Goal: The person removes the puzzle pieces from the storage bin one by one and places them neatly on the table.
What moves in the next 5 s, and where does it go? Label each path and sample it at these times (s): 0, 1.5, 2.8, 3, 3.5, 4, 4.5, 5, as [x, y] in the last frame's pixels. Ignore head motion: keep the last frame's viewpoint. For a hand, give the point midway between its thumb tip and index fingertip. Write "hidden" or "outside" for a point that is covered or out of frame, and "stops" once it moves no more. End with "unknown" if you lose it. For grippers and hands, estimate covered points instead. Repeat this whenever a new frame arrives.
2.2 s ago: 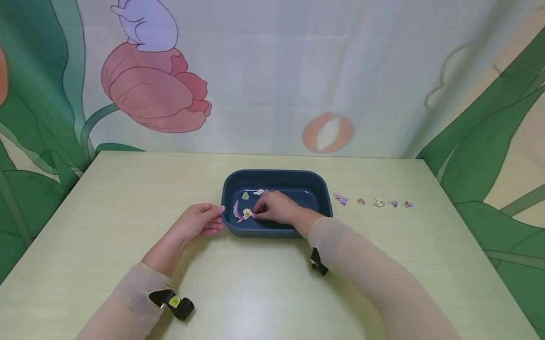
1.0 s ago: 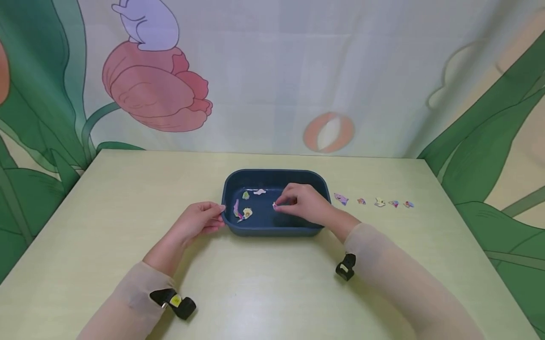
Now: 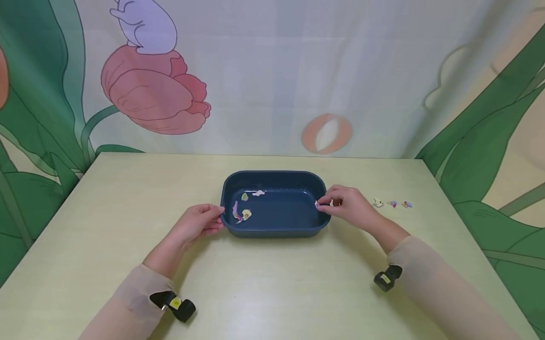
small purple puzzle piece: [317, 203] [342, 214] stops
right hand: [315, 205] [338, 210] [321, 187] [308, 185] [282, 181] [266, 178] [260, 188] [262, 195]

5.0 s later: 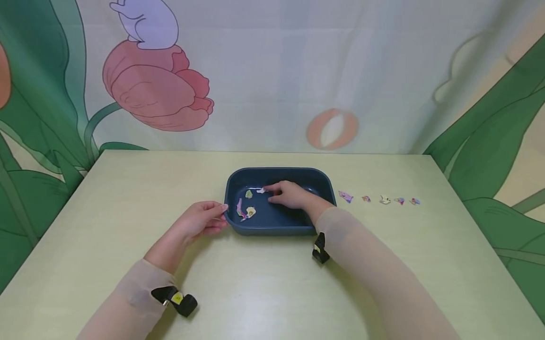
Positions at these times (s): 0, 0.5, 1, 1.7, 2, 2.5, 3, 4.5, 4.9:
magenta puzzle piece with white back: [261, 190] [265, 202] [263, 201] [265, 200] [264, 202] [270, 215] [268, 207] [277, 199] [293, 197]
right hand: [266, 192] [268, 198] [268, 200] [265, 199] [265, 201] [266, 203] [269, 205] [279, 200] [294, 198]

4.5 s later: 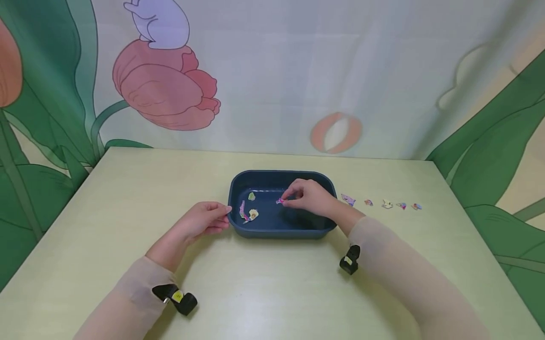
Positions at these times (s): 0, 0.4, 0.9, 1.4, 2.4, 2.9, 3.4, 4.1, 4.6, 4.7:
magenta puzzle piece with white back: [280, 200] [297, 199] [308, 198] [322, 199] [351, 202] [358, 206] [365, 211] [367, 217] stops
right hand: [282, 201] [297, 200] [308, 198] [320, 199] [346, 202] [353, 205] [358, 209] [360, 213] stops

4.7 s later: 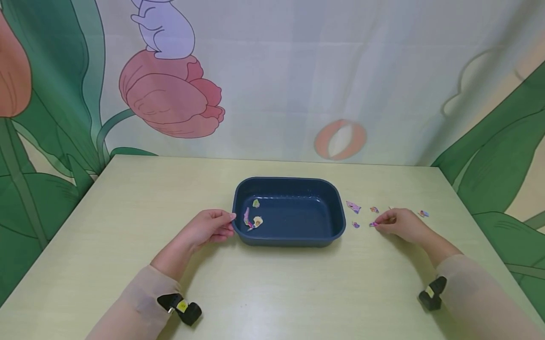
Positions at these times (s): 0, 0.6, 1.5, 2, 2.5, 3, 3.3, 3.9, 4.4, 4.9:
right hand: [366, 221] [360, 208] [303, 195] [281, 197] [265, 196] [259, 194] [259, 197] [257, 201] [259, 208] [260, 211]

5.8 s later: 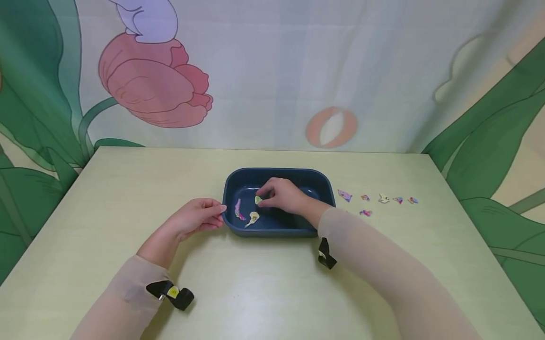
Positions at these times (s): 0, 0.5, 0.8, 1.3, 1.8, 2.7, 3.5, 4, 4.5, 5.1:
green puzzle piece: [258, 200] [274, 201] [284, 200] [307, 196] [323, 196] [347, 200] [371, 203] [384, 209] [385, 214] [385, 215]
right hand: [259, 198] [274, 199] [282, 199] [303, 195] [318, 195] [341, 198] [362, 200] [372, 205] [374, 209] [371, 201]

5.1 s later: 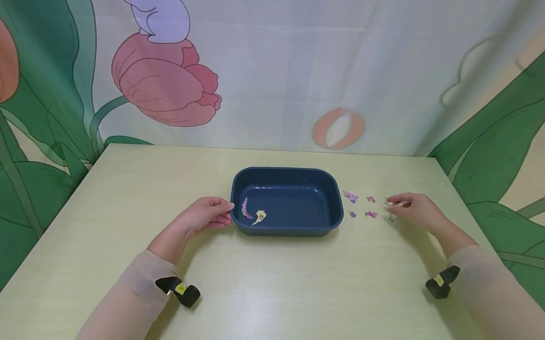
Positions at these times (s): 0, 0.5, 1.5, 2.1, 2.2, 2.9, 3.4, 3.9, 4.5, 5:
right hand: [376, 202] [347, 188] [278, 188] [266, 214] [266, 213] [262, 217] [260, 217] [263, 204] [265, 205] [260, 211]

